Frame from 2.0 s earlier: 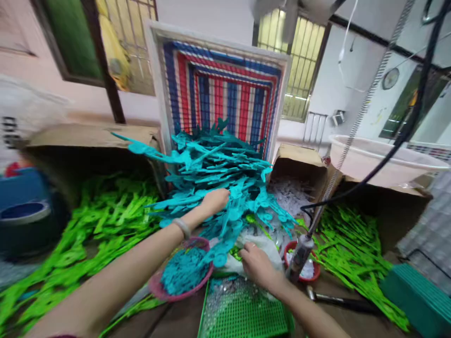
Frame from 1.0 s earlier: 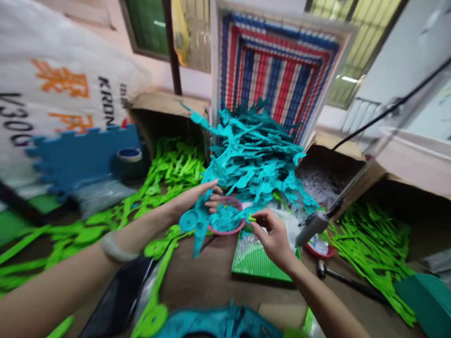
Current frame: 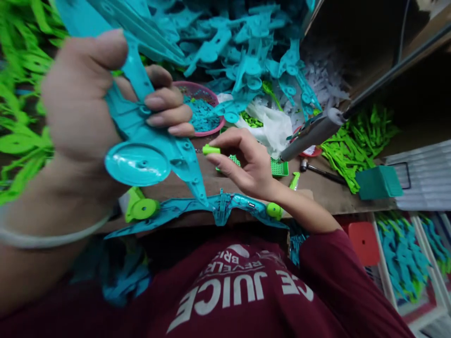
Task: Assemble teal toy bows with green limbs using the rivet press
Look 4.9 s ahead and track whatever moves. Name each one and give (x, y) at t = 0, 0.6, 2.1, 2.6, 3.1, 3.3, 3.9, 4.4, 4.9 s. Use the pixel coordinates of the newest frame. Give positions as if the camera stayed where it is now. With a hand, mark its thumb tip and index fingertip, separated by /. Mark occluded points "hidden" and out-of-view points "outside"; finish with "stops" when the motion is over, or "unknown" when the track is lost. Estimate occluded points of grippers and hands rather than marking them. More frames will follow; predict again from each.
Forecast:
teal bow shell half: (134, 70) (137, 85) hidden (63, 211) (151, 256) (173, 267) (202, 292) (206, 275) (153, 269)
small green peg: (211, 150) (198, 161) (153, 187) (195, 246) (228, 293) (239, 308) outside (232, 311) (224, 286)
small green peg: hidden hidden hidden hidden hidden hidden (237, 175) (232, 179) (113, 161)
left hand: (104, 40)/(160, 82) (138, 66)/(152, 83) (31, 146)/(77, 142) unknown
right hand: (206, 152)/(202, 149) (197, 168)/(200, 166) (247, 116)/(247, 122) unknown

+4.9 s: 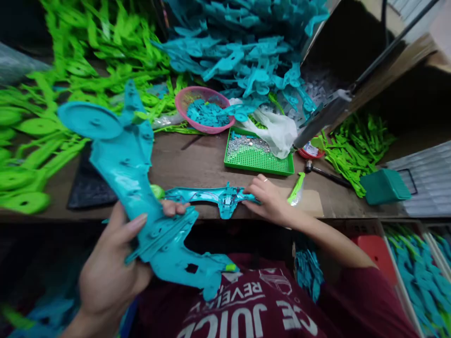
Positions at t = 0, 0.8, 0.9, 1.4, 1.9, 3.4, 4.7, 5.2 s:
teal bow shell half: (156, 237) (181, 221) (181, 222) (181, 146) (234, 137) (218, 191) (226, 195) (242, 197)
small green peg: (230, 268) (228, 253) (229, 255) hidden hidden hidden hidden hidden
small green peg: (141, 116) (181, 128) (183, 128) hidden hidden hidden hidden hidden
left hand: (167, 209)/(164, 200) (183, 199)/(187, 195) (185, 199)/(189, 195) (163, 113)/(174, 118) (241, 126)/(242, 131) (254, 218)/(256, 215) (222, 225)/(230, 208) (240, 208)/(248, 201)
right hand: (242, 196)/(243, 194) (237, 204)/(237, 206) (236, 205)/(237, 207) (253, 193)/(252, 166) (251, 170)/(245, 133) (242, 193)/(212, 178) (246, 208)/(240, 190) (319, 135)/(323, 120)

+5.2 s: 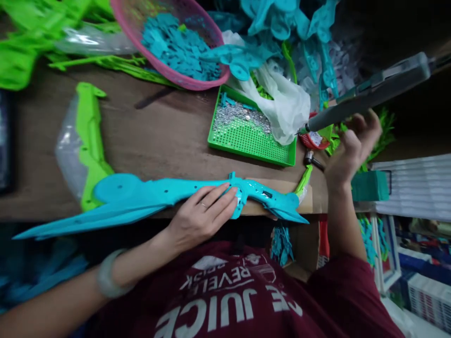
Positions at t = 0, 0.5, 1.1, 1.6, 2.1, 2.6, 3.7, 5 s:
teal bow shell half: (231, 194) (233, 189) (237, 190) (236, 191) (241, 191) (242, 192) (235, 193) (234, 194)
left hand: (228, 209)/(238, 201) (239, 211)/(246, 179) (244, 211)/(247, 172) (236, 214)/(260, 190) (229, 208)/(258, 195) (231, 210)/(256, 193) (233, 209)/(249, 198) (243, 211)/(251, 181)

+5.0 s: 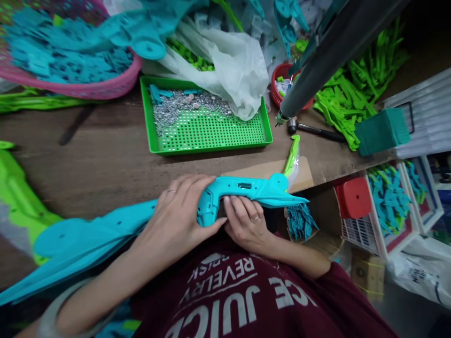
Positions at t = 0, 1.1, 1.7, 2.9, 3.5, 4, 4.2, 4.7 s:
left hand: (222, 213)/(218, 179) (218, 212)/(213, 185) (218, 213)/(211, 188) (217, 212)/(210, 188) (220, 218)/(217, 191) (211, 218)/(226, 194) (212, 218)/(225, 194) (205, 222)/(217, 221)
right hand: (227, 218)/(223, 201) (226, 223)/(218, 206) (227, 220)/(221, 204) (222, 218)/(217, 204) (217, 222)/(218, 201) (222, 219)/(220, 200) (221, 220)/(221, 200) (225, 223)/(222, 206)

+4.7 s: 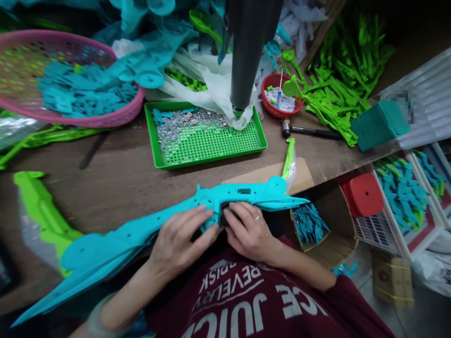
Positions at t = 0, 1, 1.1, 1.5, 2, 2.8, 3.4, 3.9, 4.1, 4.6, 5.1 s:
teal bow shell half: (206, 201) (191, 185) (191, 185) (191, 185) (192, 187) (185, 181) (189, 199) (203, 197) (201, 201) (205, 210) (206, 197)
left hand: (209, 228)/(219, 226) (231, 229)/(229, 215) (230, 227)/(228, 213) (225, 222)/(228, 212) (233, 223)/(232, 217) (236, 223)/(240, 216) (235, 225)/(240, 217) (237, 222)/(241, 217) (236, 223)/(241, 218) (225, 240)/(238, 220) (230, 246)/(239, 220)
right hand: (228, 228)/(224, 212) (235, 202)/(236, 200) (232, 204)/(233, 202) (232, 194)/(233, 192) (197, 204)/(168, 173) (173, 209)/(154, 185) (179, 215)/(156, 202) (171, 224)/(175, 205) (173, 227)/(178, 206) (172, 232)/(185, 212) (174, 216)/(187, 199)

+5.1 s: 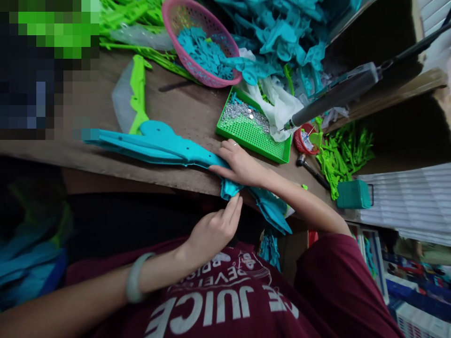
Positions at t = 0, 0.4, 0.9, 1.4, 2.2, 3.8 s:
grey hanging electric screwdriver: (335, 96) (335, 96) (335, 96) (335, 96) (268, 37) (269, 39)
left hand: (228, 219)/(245, 202) (226, 198)/(243, 190) (222, 186)/(240, 185) (226, 181)/(243, 175) (232, 190)/(241, 177) (232, 189)/(241, 181)
right hand: (205, 168)/(216, 163) (214, 158)/(220, 160) (266, 218)/(277, 198) (290, 183)/(297, 165) (234, 78)/(235, 74) (238, 92)/(241, 84)

